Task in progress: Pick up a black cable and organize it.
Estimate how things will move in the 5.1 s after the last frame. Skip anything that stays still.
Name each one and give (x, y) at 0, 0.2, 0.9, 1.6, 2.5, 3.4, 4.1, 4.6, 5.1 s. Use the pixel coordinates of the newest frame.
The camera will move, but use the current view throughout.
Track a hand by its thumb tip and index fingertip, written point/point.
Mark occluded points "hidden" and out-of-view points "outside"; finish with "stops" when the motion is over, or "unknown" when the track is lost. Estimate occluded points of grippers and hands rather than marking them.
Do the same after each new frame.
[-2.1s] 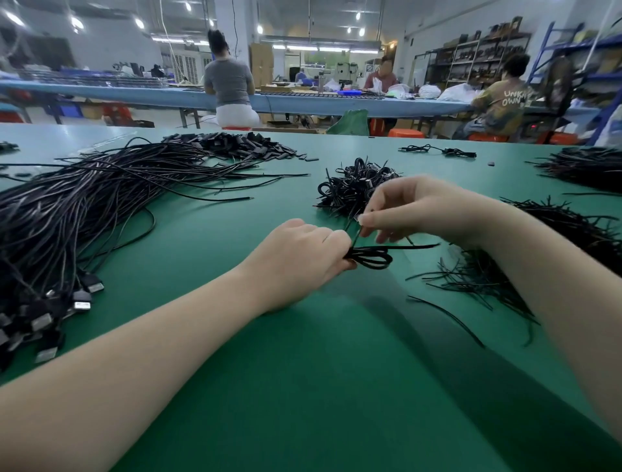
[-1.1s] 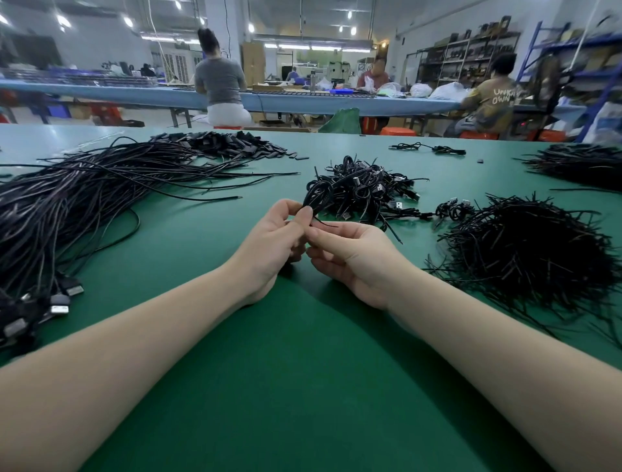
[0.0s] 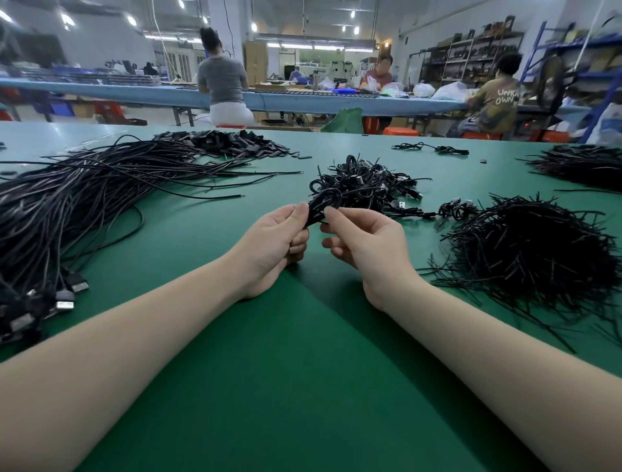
black USB cable: (311, 216) (311, 216) (310, 219) (319, 212) (316, 209) (317, 210) (319, 208) (353, 158) hidden
black twist tie: (322, 213) (319, 216) (310, 224) (319, 221) (324, 204) (325, 207) (327, 199) hidden hidden
left hand: (306, 203)/(305, 221) (305, 203)/(305, 219) (306, 206)/(307, 222) (311, 197)/(310, 224) (318, 198)/(312, 187) (315, 202)/(320, 211) (327, 194)/(324, 217) (193, 185)/(193, 177) (36, 204)/outside
right hand: (324, 211)/(327, 212) (322, 217)/(324, 222) (309, 225)/(311, 231) (326, 216)/(328, 225) (330, 206)/(328, 212) (342, 205)/(339, 211) (345, 203)/(344, 210) (366, 150)/(376, 124) (289, 258)/(286, 246)

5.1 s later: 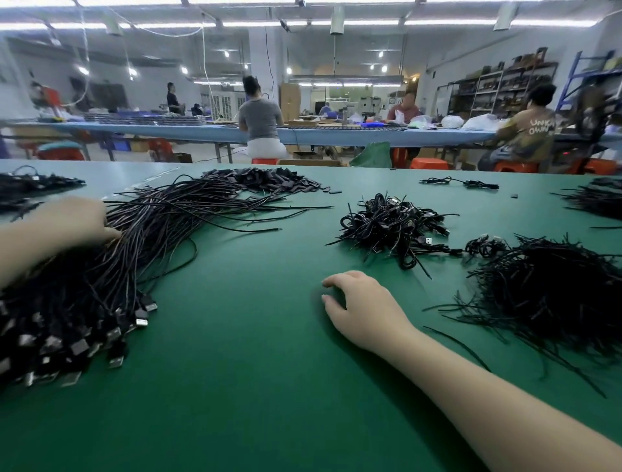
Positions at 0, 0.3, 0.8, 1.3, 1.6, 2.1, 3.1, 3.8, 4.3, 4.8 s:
black USB cable: hidden hidden hidden (241, 269) (360, 304) (334, 300) (300, 214) (291, 200) (330, 223) (337, 237)
right hand: (325, 292)/(321, 280) (325, 292)/(319, 288) (336, 264)/(352, 231) (384, 241)/(384, 242) (388, 244)/(382, 244) (331, 260)/(324, 276) (320, 272)/(309, 284) (332, 264)/(325, 280) (335, 251)/(325, 264) (342, 243)/(334, 247)

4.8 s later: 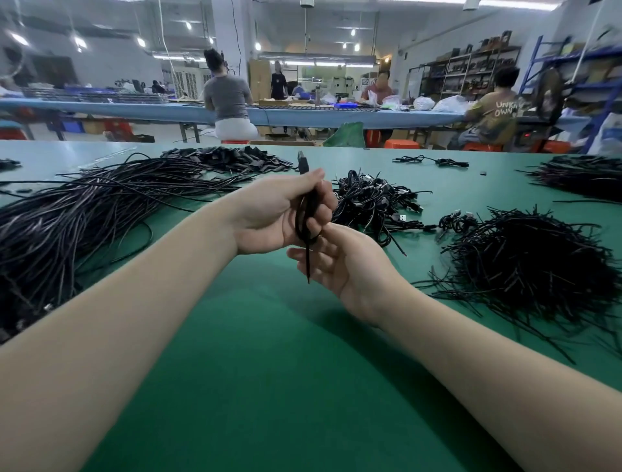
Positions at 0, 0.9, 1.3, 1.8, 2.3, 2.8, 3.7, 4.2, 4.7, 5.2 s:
black USB cable: (305, 212) (320, 218) (324, 221) (324, 227) (341, 232) (337, 248) (308, 223) (310, 228) (318, 234) (354, 265)
black twist tie: hidden hidden hidden hidden hidden hidden (370, 244) (318, 232) (313, 240) (346, 258)
left hand: (325, 171)/(324, 188) (334, 185)/(340, 212) (328, 193)/(335, 216) (333, 196)/(345, 227) (312, 244)/(320, 196) (331, 258)/(316, 253) (310, 227)/(299, 252) (317, 232)/(306, 248) (317, 242)/(310, 246) (331, 262)/(323, 261)
right hand: (312, 219)/(302, 223) (312, 218)/(312, 229) (309, 224)/(305, 239) (332, 232)/(332, 226) (344, 239)/(355, 259) (336, 245)/(351, 260) (369, 246)/(363, 240) (326, 234)/(323, 231) (319, 240)/(316, 238) (340, 246)/(348, 248)

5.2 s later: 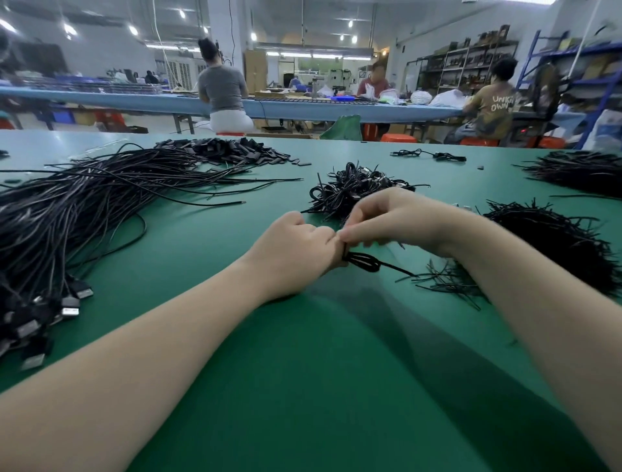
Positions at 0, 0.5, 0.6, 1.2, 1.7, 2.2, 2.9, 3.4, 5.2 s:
black USB cable: (352, 257) (321, 210) (320, 213) (324, 213) (323, 212) (303, 230) (316, 222) (324, 212) (324, 203)
black twist tie: (344, 249) (330, 223) (330, 224) (324, 220) (325, 223) (318, 223) (325, 222) (332, 214) (330, 204)
left hand: (328, 254)/(320, 253) (327, 212)/(325, 220) (325, 213)/(321, 212) (317, 210)/(315, 223) (321, 212)/(320, 223) (318, 220)/(307, 244) (318, 218)/(317, 215) (308, 215)/(342, 172) (311, 220)/(311, 255)
right hand: (337, 237)/(346, 239) (330, 220)/(338, 225) (331, 222)/(339, 227) (325, 219)/(327, 226) (328, 226)/(330, 232) (329, 233)/(330, 234) (336, 220)/(338, 224) (336, 211)/(336, 215) (340, 207)/(338, 210)

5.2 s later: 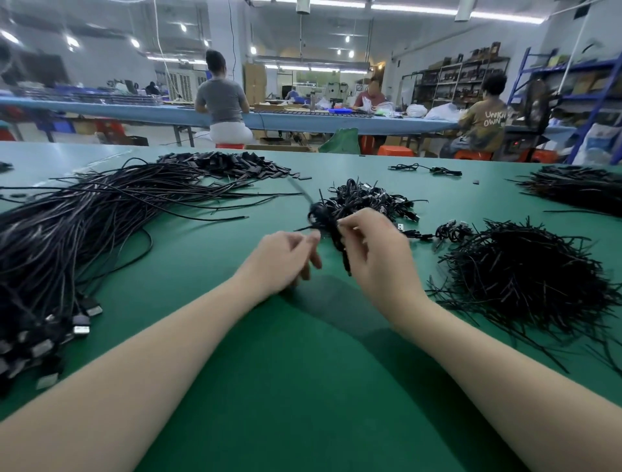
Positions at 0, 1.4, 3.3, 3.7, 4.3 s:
left hand: (315, 238)/(315, 271) outside unknown
right hand: (344, 226)/(342, 229) (321, 266)/(320, 260) (320, 268)/(317, 262) (320, 266)/(317, 262) (327, 238)/(339, 210)

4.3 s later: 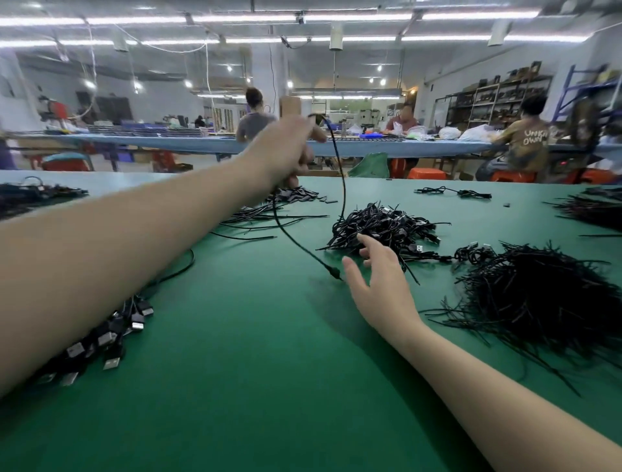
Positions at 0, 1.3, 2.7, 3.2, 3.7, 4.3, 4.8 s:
black USB cable: (316, 122) (295, 267) (316, 249) (324, 222) (303, 232) (304, 233) (296, 262)
left hand: (309, 127)/(322, 140) (269, 231)/(280, 239) (313, 173)/(319, 193) (319, 219)/(337, 242) (308, 192)/(341, 217) (310, 204)/(331, 230) (325, 240)/(329, 279)
right hand: (344, 258)/(356, 233) (319, 277)/(324, 279) (319, 269)/(312, 288) (335, 230)/(326, 252) (307, 258)/(289, 279) (323, 229)/(311, 251) (341, 223)/(353, 254)

